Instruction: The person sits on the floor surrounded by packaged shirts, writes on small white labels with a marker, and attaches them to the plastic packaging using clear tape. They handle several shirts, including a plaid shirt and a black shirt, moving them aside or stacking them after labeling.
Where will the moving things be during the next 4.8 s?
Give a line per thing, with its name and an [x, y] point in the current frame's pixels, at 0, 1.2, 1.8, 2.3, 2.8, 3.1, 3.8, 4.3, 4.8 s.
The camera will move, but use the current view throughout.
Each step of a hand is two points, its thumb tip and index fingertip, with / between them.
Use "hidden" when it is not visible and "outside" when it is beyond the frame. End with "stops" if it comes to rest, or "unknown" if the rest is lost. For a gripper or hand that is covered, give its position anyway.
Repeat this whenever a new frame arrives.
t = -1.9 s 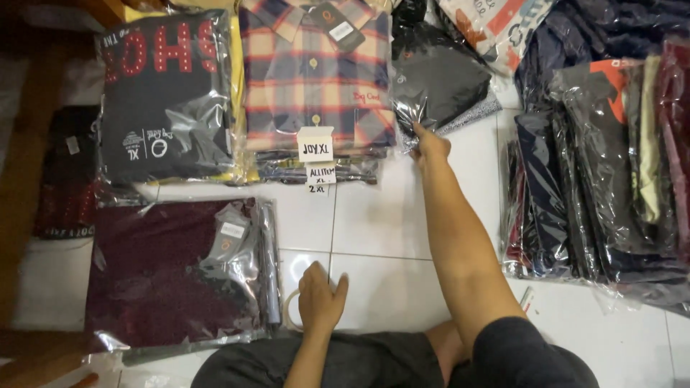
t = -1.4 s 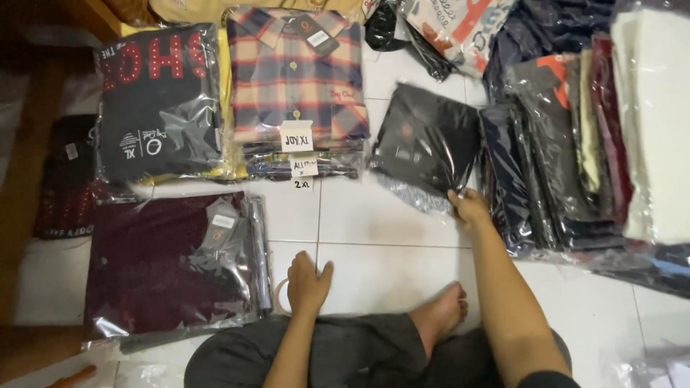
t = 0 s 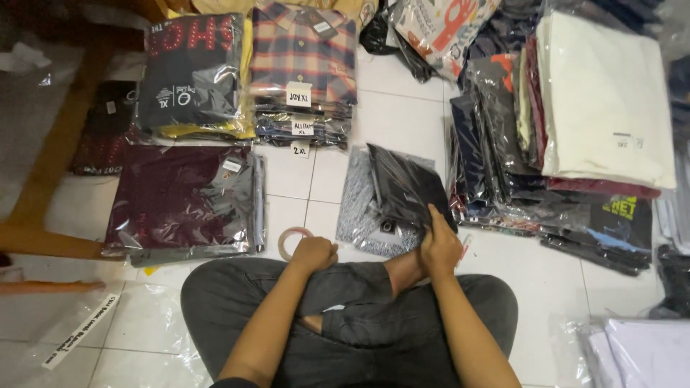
white marker pen: [466, 246] [466, 246] [466, 246] [466, 246] [466, 246] [466, 246] [455, 258] [449, 260] [442, 263]
roll of clear tape: [295, 244] [295, 244] [295, 244] [295, 244] [295, 244] [295, 244] [311, 224] [323, 222] [323, 222]
left hand: [332, 255]/[328, 252] [323, 250]/[330, 225] [323, 250]/[330, 230] [316, 245]/[320, 212] [317, 239]/[318, 218] [316, 240]/[321, 212] [313, 228]/[314, 226] [163, 263]/[165, 264] [170, 275]/[167, 270]
right hand: [429, 227]/[431, 208] [395, 226]/[392, 199] [389, 234]/[390, 202] [394, 232]/[394, 200] [389, 232]/[399, 199] [375, 240]/[399, 205] [465, 242]/[474, 247] [439, 255]/[458, 247] [428, 257]/[450, 247]

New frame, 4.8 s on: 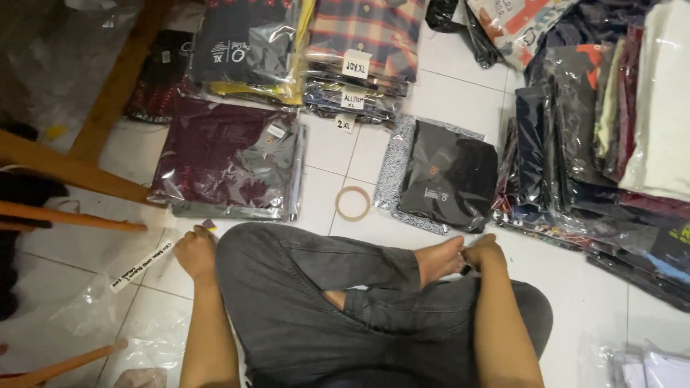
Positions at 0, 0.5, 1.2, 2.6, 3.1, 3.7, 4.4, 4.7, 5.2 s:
white marker pen: [473, 263] [467, 260] [481, 261] [495, 202] [470, 212] [509, 211] [502, 209] [469, 204] [461, 208]
black marker cap: [465, 269] [460, 266] [475, 265] hidden [430, 217] [412, 197] [413, 200] stops
small white paper label: hidden hidden [257, 225] [427, 198] [429, 190] [432, 192] [428, 195] stops
left hand: [200, 231]/[198, 226] [204, 240]/[202, 243] [253, 224]/[244, 223] [419, 193]/[422, 186] [434, 206]/[433, 221] [430, 199]/[416, 191] [425, 202]/[418, 195] [425, 202]/[419, 195] [424, 206]/[423, 190]
right hand: [460, 255]/[485, 248] [454, 251]/[479, 244] [476, 246]/[476, 243] [464, 194]/[494, 175] [470, 198]/[448, 219] [519, 194]/[486, 203] [481, 200]/[476, 199] [445, 202]/[445, 195] [433, 205]/[437, 203]

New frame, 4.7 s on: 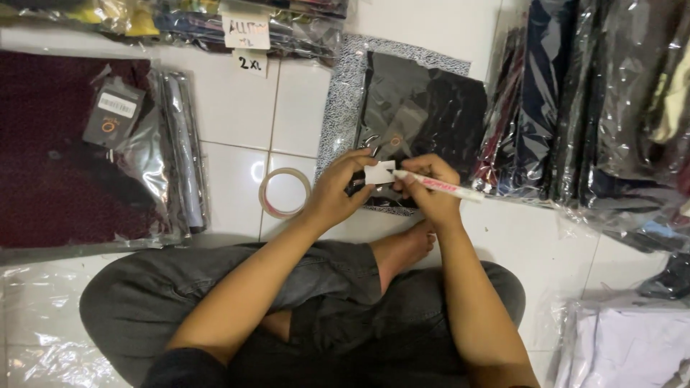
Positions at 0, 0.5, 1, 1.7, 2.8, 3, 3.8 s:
white marker pen: [437, 184] [424, 183] [415, 185] [417, 187] [420, 187] stops
left hand: [375, 183]/[365, 175] [372, 185]/[372, 163] [372, 184]/[367, 171] [373, 183]/[362, 180] stops
right hand: [403, 177]/[404, 164] [385, 174]/[391, 171] [376, 175]/[387, 178] [379, 173]/[391, 179] [385, 172]/[395, 179] [383, 173]/[394, 181] [385, 176]/[397, 186]

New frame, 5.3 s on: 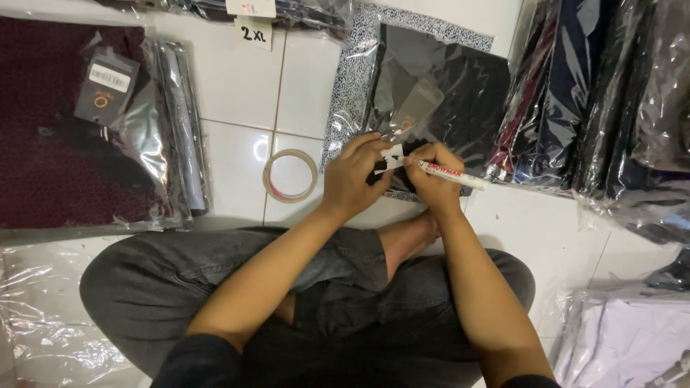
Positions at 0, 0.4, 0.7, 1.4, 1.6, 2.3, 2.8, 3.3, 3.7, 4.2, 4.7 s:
left hand: [392, 167]/[381, 163] [392, 164]/[378, 162] [389, 165]/[378, 161] [388, 165]/[375, 164] [389, 164]/[375, 163] [391, 162]/[376, 163] [392, 163]/[376, 166] [393, 164]/[376, 166] [394, 177]/[374, 165] [383, 174]/[372, 166] [380, 170]/[367, 169]
right hand: [405, 158]/[415, 162] [401, 153]/[409, 160] [396, 155]/[404, 162] [393, 159]/[404, 168] [404, 157]/[414, 163] [401, 154]/[411, 159] [404, 157]/[413, 163] [411, 156]/[421, 164] [420, 160]/[430, 168] [401, 164]/[410, 169] [393, 165]/[404, 171]

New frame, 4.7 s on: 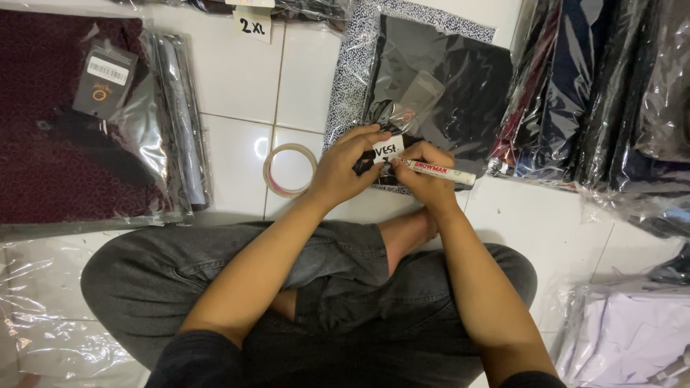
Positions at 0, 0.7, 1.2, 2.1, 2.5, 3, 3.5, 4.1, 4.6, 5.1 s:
white marker pen: [434, 169] [432, 171] [431, 169] [507, 156] [483, 154] [442, 162] [439, 162] [481, 147] stops
right hand: [393, 159]/[404, 165] [392, 159]/[404, 167] [392, 159]/[403, 164] [474, 138]/[482, 147] [443, 142]/[450, 146] [403, 153]/[410, 152] [398, 152]/[406, 152] [458, 136]/[463, 145] stops

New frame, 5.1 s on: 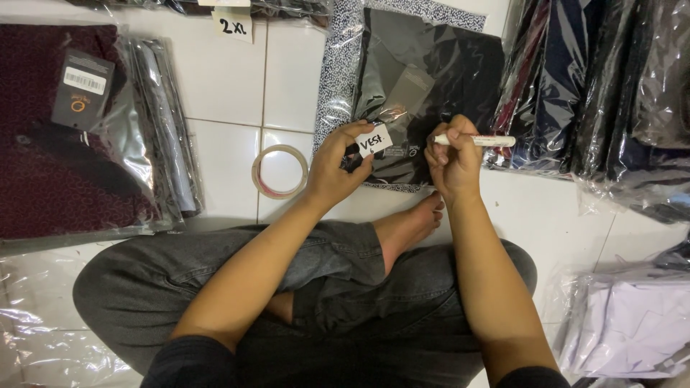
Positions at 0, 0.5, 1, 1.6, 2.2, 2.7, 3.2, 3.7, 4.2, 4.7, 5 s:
white marker pen: [474, 140] [439, 156] [432, 158] [422, 159] [422, 161] [424, 160] [433, 158] [506, 176] [435, 218] [419, 229] [408, 227]
black marker cap: [350, 160] [350, 160] [350, 161] [349, 160] [349, 162] [348, 161] [348, 163] [349, 169] [360, 219] [365, 231] [366, 238]
left hand: [371, 151]/[358, 151] [370, 152]/[357, 152] [371, 153]/[356, 155] [369, 154]/[355, 155] [370, 152]/[355, 154] [369, 154]/[354, 156] [370, 155]/[358, 153] [356, 173]/[356, 163] [364, 226]/[368, 214] [362, 236]/[371, 227] [364, 242]/[372, 231]
right hand: [452, 132]/[455, 140] [401, 155]/[409, 155] [392, 152]/[399, 149] [384, 151]/[392, 151] [381, 153]/[391, 151] [383, 149]/[394, 149] [394, 150]/[400, 151] [472, 154]/[473, 164] [405, 213]/[408, 207] [391, 229]/[393, 228] [382, 233]/[385, 225]

